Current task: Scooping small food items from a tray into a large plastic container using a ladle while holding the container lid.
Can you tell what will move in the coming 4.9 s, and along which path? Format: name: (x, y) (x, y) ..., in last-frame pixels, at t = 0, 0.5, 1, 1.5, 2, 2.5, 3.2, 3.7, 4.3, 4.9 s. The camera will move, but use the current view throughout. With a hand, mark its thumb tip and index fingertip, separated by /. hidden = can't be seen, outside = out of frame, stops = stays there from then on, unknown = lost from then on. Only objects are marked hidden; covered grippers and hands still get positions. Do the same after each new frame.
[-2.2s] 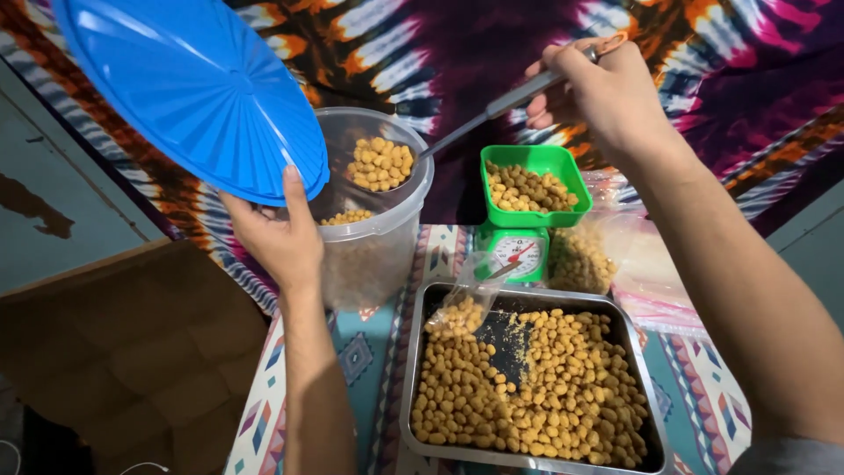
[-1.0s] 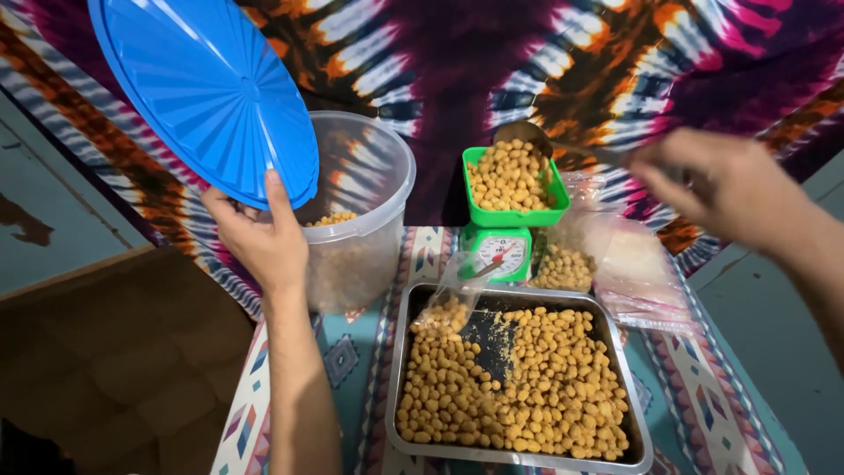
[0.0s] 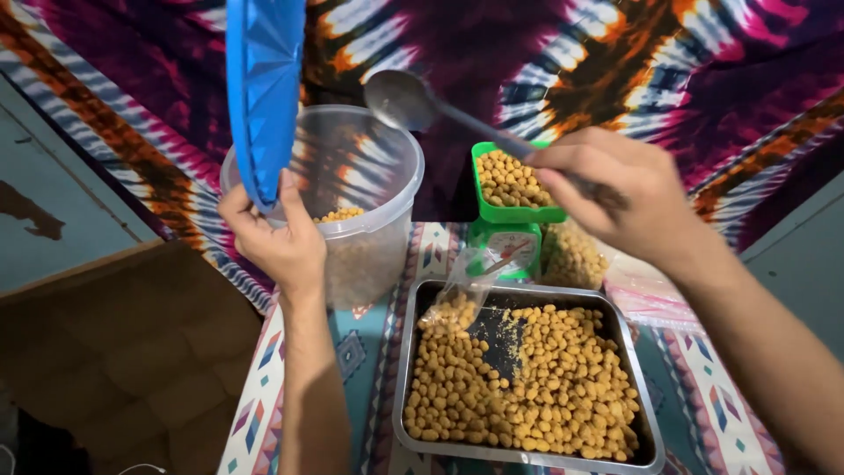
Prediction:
blue plastic lid: (265, 82) (249, 100) (262, 81) (297, 152) (317, 158) stops
metal ladle: (481, 129) (419, 160) (406, 176) (398, 178) hidden hidden hidden hidden hidden hidden
green scale bowl: (514, 183) (514, 183) (514, 183) (514, 183) (514, 183) (514, 183) (531, 175) (594, 237) (560, 268) (543, 295)
left hand: (281, 178)/(261, 187) (273, 176)/(254, 195) (253, 176)/(263, 211) (274, 207)/(277, 207) (291, 227)/(304, 213) (312, 203)/(300, 205) (277, 194)/(270, 185) (507, 249)/(508, 248) (528, 273)/(530, 295) (496, 294)/(476, 325)
right hand: (542, 174)/(534, 171) (448, 145)/(445, 146) (392, 155)/(412, 178) (406, 163)/(408, 158) (538, 237)/(542, 200) (598, 202)/(584, 207) (571, 174)/(559, 191) (643, 229)/(615, 238) (591, 274)/(567, 265) (583, 283)/(574, 281)

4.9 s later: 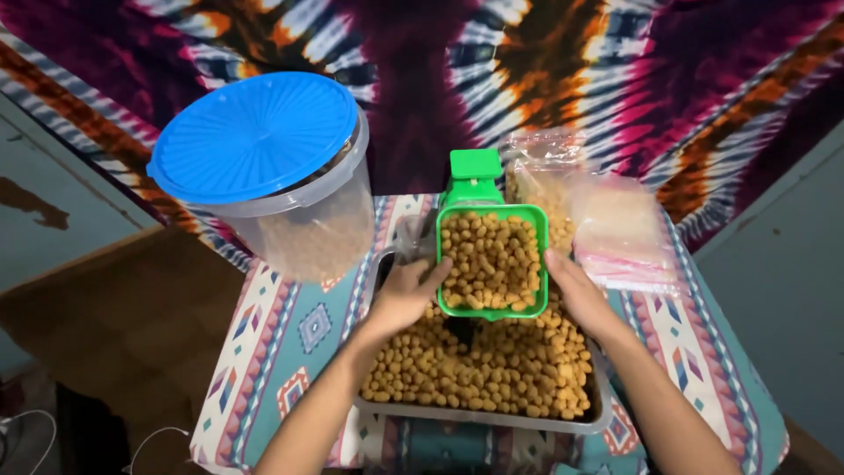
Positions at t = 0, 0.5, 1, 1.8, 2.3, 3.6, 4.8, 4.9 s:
green scale bowl: (492, 261) (492, 260) (491, 258) (497, 249) (499, 265) (493, 141) (469, 147) (469, 147)
left hand: (451, 263)/(437, 293) (451, 262)/(430, 295) (449, 256)/(444, 266) (452, 269)/(448, 241) (442, 266)/(446, 228) (463, 295)/(471, 282) (293, 215)/(259, 170) (276, 206)/(257, 173)
right hand: (534, 248)/(536, 247) (549, 260)/(535, 245) (541, 263)/(526, 242) (551, 274)/(542, 242) (544, 297)/(547, 240) (530, 118)/(527, 123) (496, 101)/(516, 60) (453, 122)/(476, 76)

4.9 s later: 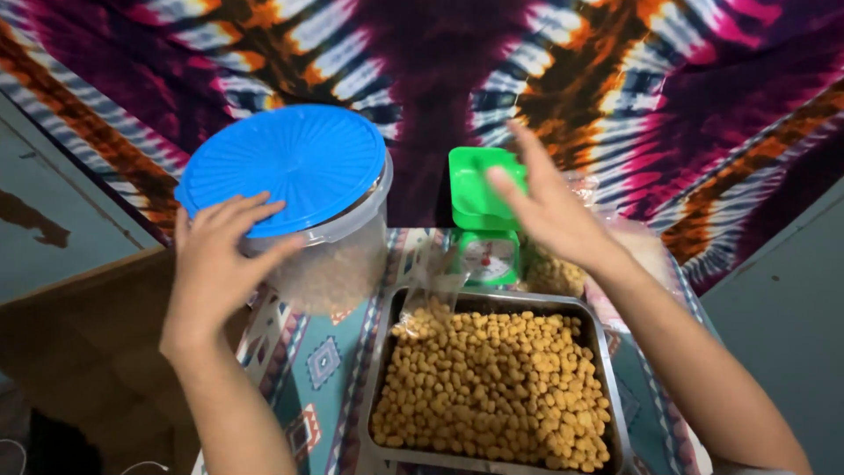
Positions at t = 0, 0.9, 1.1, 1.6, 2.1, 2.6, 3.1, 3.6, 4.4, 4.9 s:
blue plastic lid: (282, 169) (101, 130) (127, 132) (166, 154) (163, 165) (169, 179) (170, 179) (171, 173) (166, 177) (164, 178)
metal ladle: hidden (364, 191) (348, 201) (325, 187) (295, 202) (318, 202) (308, 210) (306, 208) (375, 192) (341, 221)
left hand: (304, 241)/(285, 206) (85, 230)/(105, 235) (121, 221)/(99, 213) (205, 190)/(181, 193) (225, 220)/(182, 189) (225, 225)/(189, 189) (223, 223)/(191, 188) (225, 223)/(191, 188) (217, 227)/(192, 191) (222, 223)/(183, 187)
right hand: (489, 169)/(508, 125) (346, 197)/(371, 194) (352, 180)/(357, 178) (302, 175)/(319, 175) (280, 212)/(282, 211) (312, 209)/(306, 200) (297, 224)/(295, 218) (309, 224)/(318, 207) (367, 140)/(369, 146) (338, 216)/(359, 190)

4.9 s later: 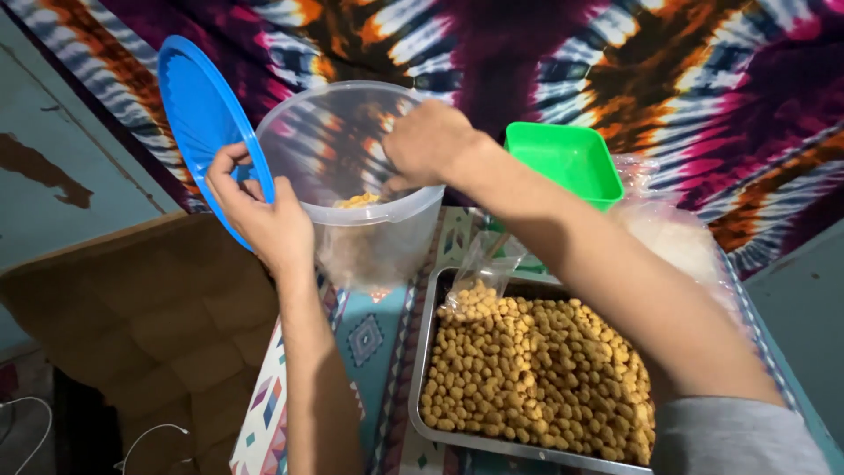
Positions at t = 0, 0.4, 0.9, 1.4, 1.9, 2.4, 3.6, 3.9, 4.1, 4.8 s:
blue plastic lid: (212, 136) (216, 136) (223, 113) (230, 105) (270, 103) (274, 106) (244, 106) (244, 107) (241, 110) (246, 116)
metal ladle: (390, 193) (395, 191) (386, 164) (434, 133) (537, 109) (679, 115) (432, 61) (360, 134) (347, 173) (376, 158)
left hand: (277, 188)/(241, 147) (278, 188)/(247, 146) (266, 181)/(252, 149) (284, 181)/(274, 139) (302, 170)/(323, 132) (304, 160)/(326, 131) (284, 175)/(282, 127) (284, 175)/(283, 123) (281, 168)/(285, 126) (291, 161)/(302, 126)
right hand: (389, 187)/(411, 160) (398, 183)/(413, 170) (433, 134)/(449, 124) (494, 103)/(511, 102) (636, 71)/(640, 70) (768, 100)/(794, 93) outside (356, 112)/(369, 90) (349, 183)/(354, 152) (364, 141)/(373, 145)

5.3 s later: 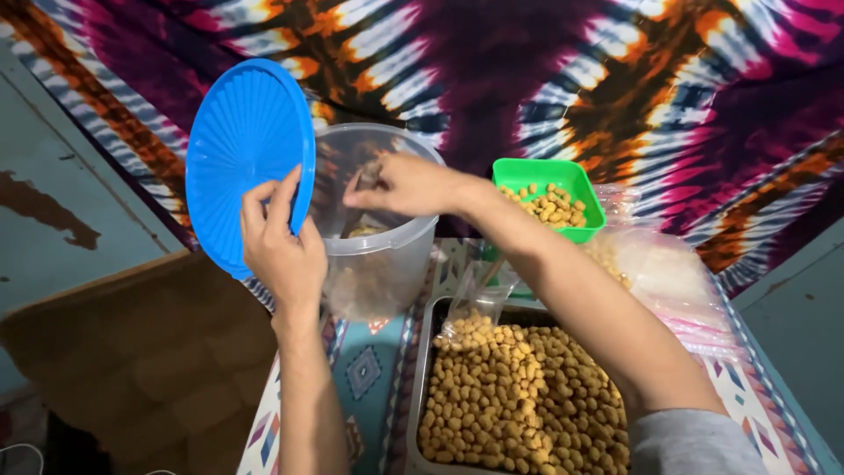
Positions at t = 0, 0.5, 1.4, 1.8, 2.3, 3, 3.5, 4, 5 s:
metal ladle: (359, 205) (370, 203) (401, 186) (388, 210) (398, 213) (382, 206) (421, 178) (477, 154) (659, 108)
left hand: (289, 207)/(299, 171) (288, 205)/(299, 171) (288, 203)/(296, 172) (288, 203)/(296, 172) (287, 207)/(299, 172) (287, 206)/(296, 172) (282, 217)/(285, 169) (294, 217)/(318, 174) (296, 213)/(320, 176)
right hand: (343, 202)/(346, 202) (349, 215)/(364, 203) (379, 142)/(396, 166) (379, 183)/(397, 191) (388, 236)/(410, 205) (409, 178)/(422, 169) (463, 143)/(480, 144) (529, 117)/(553, 122) (733, 123)/(736, 99)

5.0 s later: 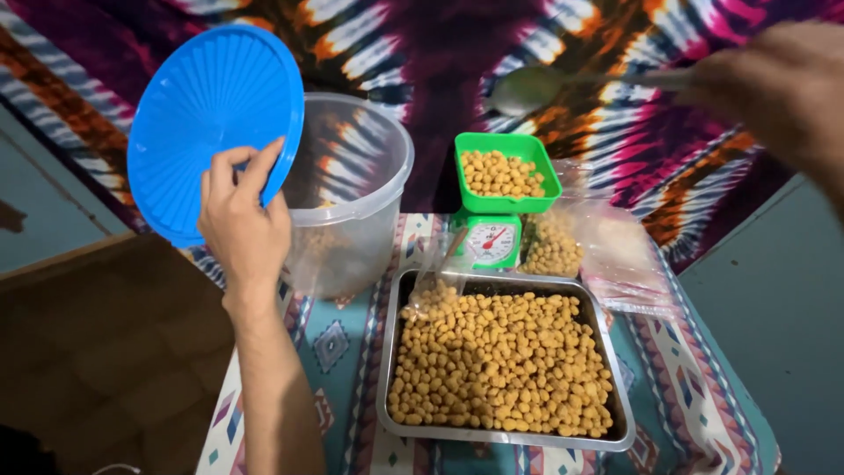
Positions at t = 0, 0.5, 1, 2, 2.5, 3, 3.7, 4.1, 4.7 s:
metal ladle: (613, 79) (487, 56) (370, 133) (332, 146) (338, 172) (350, 137) (342, 185) (339, 178) (394, 150)
right hand: (678, 94)/(681, 70) (552, 39)/(610, 22) (352, 136)/(370, 129) (318, 127)/(382, 142) (319, 157)/(365, 175) (322, 148)/(357, 161) (331, 156)/(351, 171) (341, 142)/(348, 157) (465, 91)/(459, 107)

